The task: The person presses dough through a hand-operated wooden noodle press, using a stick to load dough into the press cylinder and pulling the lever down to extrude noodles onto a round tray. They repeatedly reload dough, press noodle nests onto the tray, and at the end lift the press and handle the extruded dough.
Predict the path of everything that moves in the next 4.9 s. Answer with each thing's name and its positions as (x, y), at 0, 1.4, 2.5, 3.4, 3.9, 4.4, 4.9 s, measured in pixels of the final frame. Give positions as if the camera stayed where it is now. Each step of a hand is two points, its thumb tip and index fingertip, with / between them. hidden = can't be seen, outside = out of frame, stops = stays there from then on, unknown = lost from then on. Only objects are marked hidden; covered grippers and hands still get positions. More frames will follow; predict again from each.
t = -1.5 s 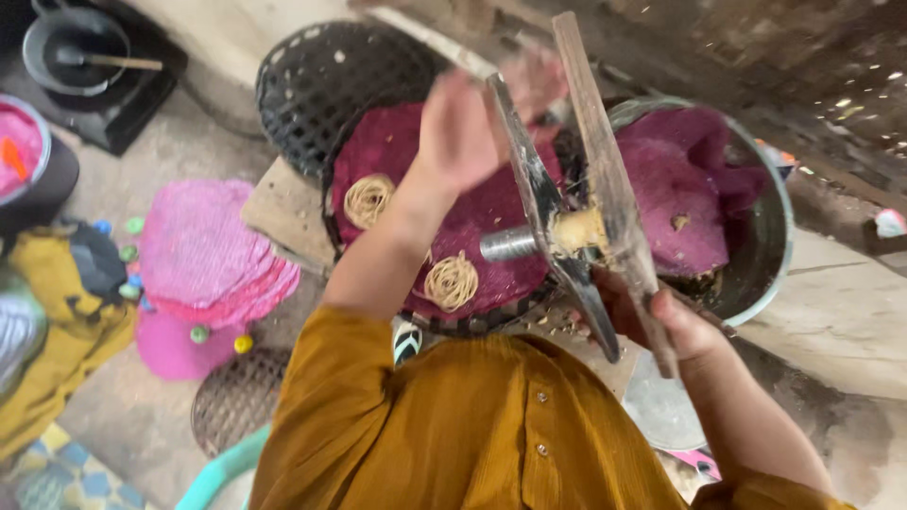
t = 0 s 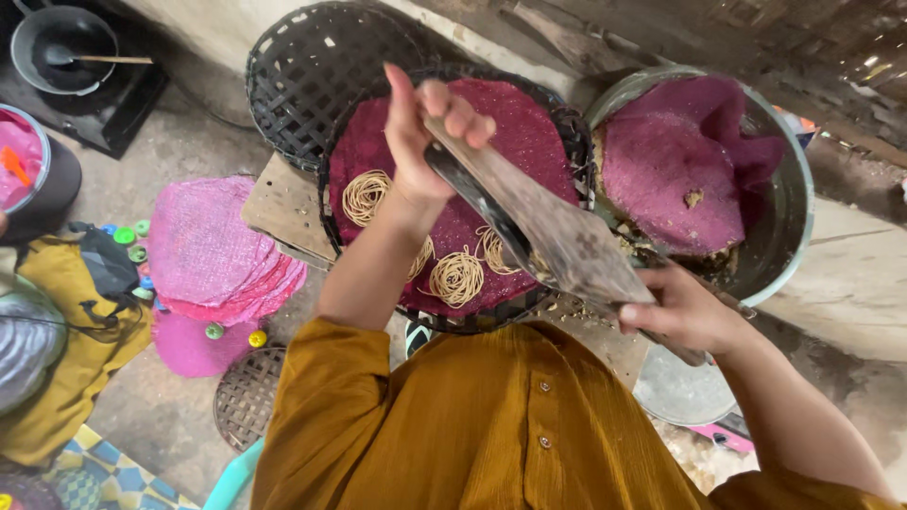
wooden press plunger handle: (567, 244) (516, 187) (507, 197) (461, 127) (462, 128) (417, 131) (467, 150)
black press handle with metal cylinder: (507, 234) (475, 199) (467, 200) (427, 143) hidden hidden hidden
left hand: (388, 72)/(431, 115) (325, 41)/(388, 6) (334, 60)/(395, 36) (243, 9)/outside (231, 21)/outside (177, 24)/outside (279, 35)/(341, 17)
right hand: (625, 313)/(611, 302) (574, 216)/(569, 244) (562, 242)/(560, 228) (525, 146)/(533, 161) (532, 152)/(539, 154) (493, 157)/(495, 156) (532, 178)/(538, 177)

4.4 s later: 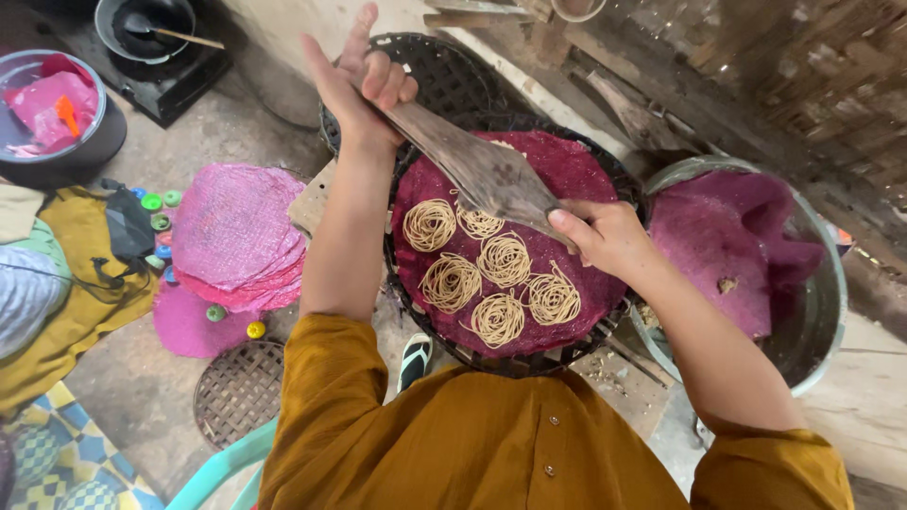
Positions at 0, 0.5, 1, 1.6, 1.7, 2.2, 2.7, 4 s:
wooden press plunger handle: (490, 176) (528, 201) (555, 187) (720, 248) (680, 242) (394, 286) (466, 275) (821, 381)
black press handle with metal cylinder: hidden hidden (530, 206) (678, 264) (641, 243) (437, 348) hidden (678, 300)
left hand: (297, 37)/(372, 9) (381, 63)/(443, 59) (403, 45)/(487, 28) (684, 267)/(676, 230) (658, 266)/(659, 234) (491, 270)/(484, 237) (496, 302)/(488, 265) (726, 346)/(746, 311)
right hand: (557, 215)/(554, 212) (584, 240)/(586, 238) (610, 243)/(601, 247) (681, 282)/(671, 273) (622, 277)/(621, 264) (552, 254)/(535, 255) (594, 254)/(584, 237) (873, 452)/(877, 426)

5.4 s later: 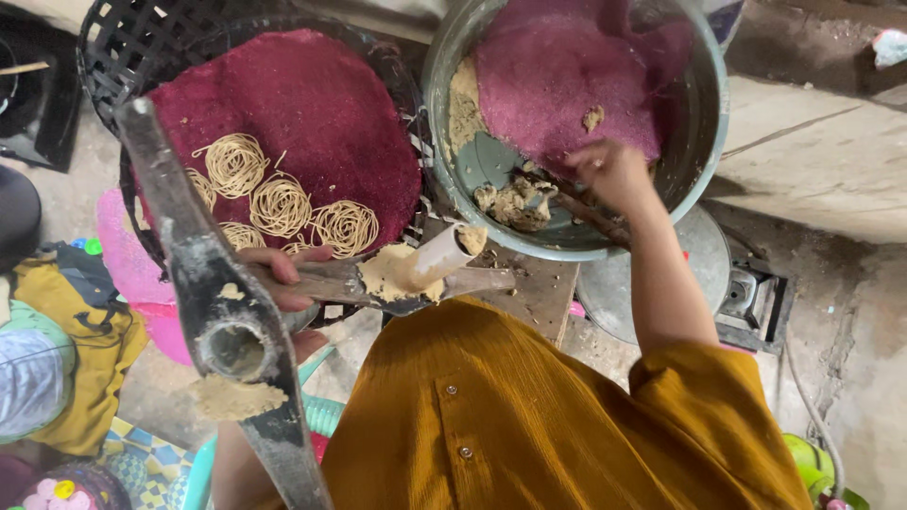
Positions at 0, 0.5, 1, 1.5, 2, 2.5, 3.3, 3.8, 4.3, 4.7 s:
wooden press plunger handle: (402, 275) (406, 269) (502, 239) (504, 257) (433, 264) (440, 261) (420, 253) (425, 253) (422, 251) (423, 244)
black press handle with metal cylinder: (234, 344) (273, 333) (459, 248) (447, 254) (341, 280) (345, 275) (315, 275) (323, 274) (321, 270) (325, 254)
wooden dough stick: (584, 211) (593, 195) (604, 183) (583, 189) (593, 211) (568, 214) (615, 196) (610, 213) (586, 212) (576, 217)
scooped lump of dough: hidden hidden hidden hidden hidden hidden (527, 201) (526, 207) (518, 213) (507, 208)
left hand: (334, 340)/(298, 305) (360, 327)/(341, 292) (470, 274)/(463, 236) (441, 266)/(442, 230) (303, 222)/(375, 225) (306, 213)/(374, 216) (283, 204)/(350, 208) (291, 208)/(355, 212) (290, 203)/(352, 208) (285, 198)/(347, 200)
right hand: (580, 166)/(569, 157) (553, 167)/(550, 152) (620, 193)/(621, 180) (600, 196)/(591, 188) (572, 218)/(584, 217) (566, 218)/(569, 218) (613, 207)/(613, 203) (610, 217)/(618, 223) (600, 223)/(598, 222) (569, 221)/(564, 217)

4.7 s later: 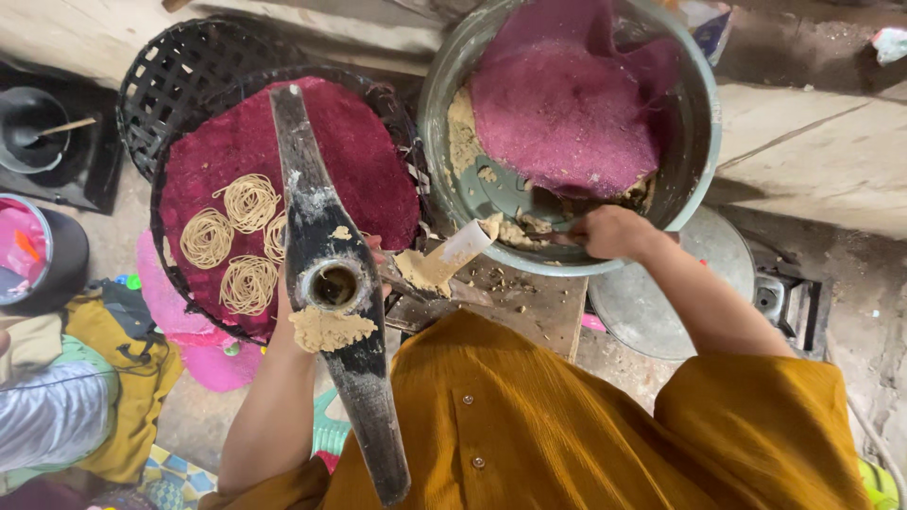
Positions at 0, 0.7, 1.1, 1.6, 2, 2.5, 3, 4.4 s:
wooden press plunger handle: (428, 271) (510, 231) (530, 228) (519, 211) (533, 221) (507, 221) (501, 221) (494, 229)
black press handle with metal cylinder: (335, 285) (469, 191) (495, 180) (471, 155) (501, 157) (503, 154) (500, 157) (502, 170)
wooden dough stick: (578, 237) (680, 159) (643, 110) (664, 103) (604, 153) (652, 114) (664, 92) (671, 150)
scooped lump of dough: (513, 229) (562, 134) (510, 177) (466, 154) (497, 158) (499, 154) (495, 154) (506, 167)
left hand: (297, 234)/(354, 233) (474, 216)/(463, 180) (497, 186)/(487, 157) (469, 164)/(459, 142) (492, 174)/(480, 149) (490, 172)/(484, 149) (479, 168)/(470, 148) (494, 172)/(483, 160)
right hand: (575, 240)/(571, 236) (712, 181)/(685, 180) (634, 153)/(613, 119) (659, 122)/(664, 84) (552, 178)/(534, 160) (599, 142)/(620, 132) (641, 114)/(668, 85) (639, 175)/(654, 146)

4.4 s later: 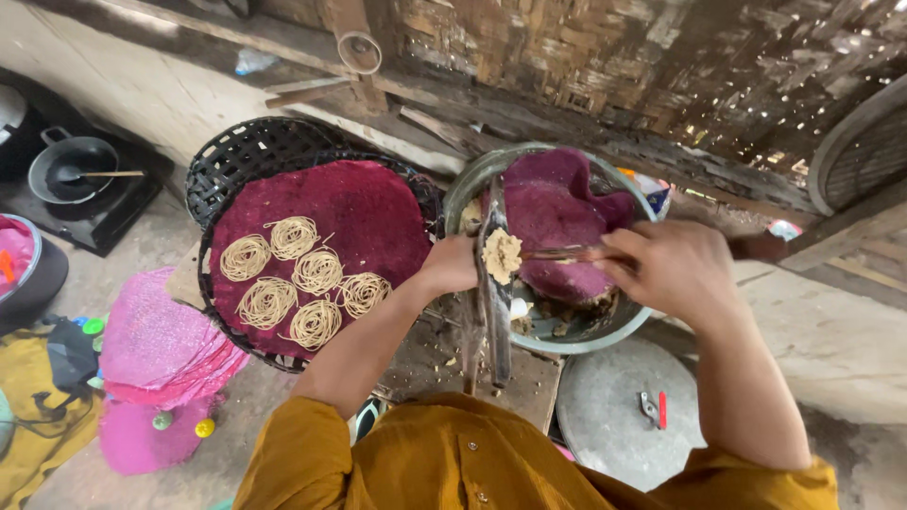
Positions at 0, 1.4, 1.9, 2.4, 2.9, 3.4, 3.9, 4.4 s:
wooden press plunger handle: (482, 312) (494, 313) (507, 302) (502, 294) (501, 297) (493, 290) (489, 277) (511, 242)
black press handle with metal cylinder: (496, 264) (503, 258) (510, 240) (488, 222) (485, 217) (444, 207) (396, 175) (425, 173)
wooden dough stick: (624, 252) (593, 233) (538, 230) (562, 270) (563, 279) (608, 259) (558, 287) (571, 295)
scooped lump of dough: (502, 255) (507, 251) (509, 228) (496, 225) (513, 250) (572, 220) hidden hidden
left hand: (490, 263)/(482, 255) (499, 262)/(489, 253) (497, 236)/(495, 225) (491, 229)/(487, 217) (492, 226)/(495, 213) (466, 215)/(477, 197) (428, 205)/(445, 184) (461, 185)/(462, 162)
right hand: (602, 266)/(613, 249) (550, 248)/(565, 244) (557, 247)/(565, 236) (557, 273)/(570, 262) (568, 278)/(575, 265) (605, 272)/(607, 263) (559, 295)/(561, 286) (579, 305)/(582, 306)

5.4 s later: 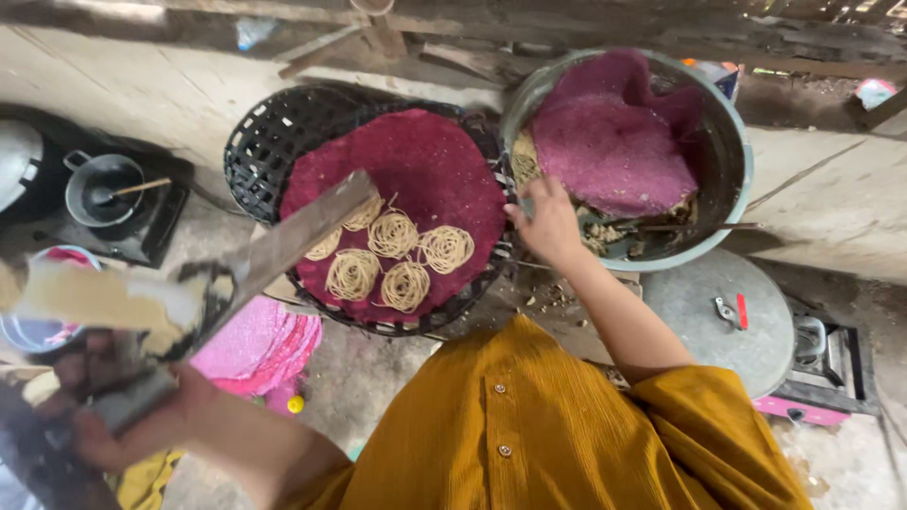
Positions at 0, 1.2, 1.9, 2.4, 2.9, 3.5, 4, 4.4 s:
wooden press plunger handle: (198, 305) (250, 289) (396, 243) (494, 189) (428, 195) (511, 218) (474, 200) (474, 205)
black press handle with metal cylinder: (57, 439) (93, 411) (193, 271) (385, 250) (412, 242) (419, 283) (448, 236) (442, 232)
left hand: (82, 411)/(45, 402) (129, 377)/(107, 361) (253, 257)/(239, 233) (406, 264)/(395, 207) (423, 251)/(417, 209) (320, 239)/(339, 86) (306, 113)/(348, 107) (286, 127)/(323, 130)
right hand: (507, 211)/(520, 198) (510, 277)/(509, 272) (579, 213)/(502, 253) (503, 242)/(508, 131) (452, 291)/(446, 210) (576, 295)/(494, 295) (538, 247)/(511, 241) (561, 260)/(543, 261)

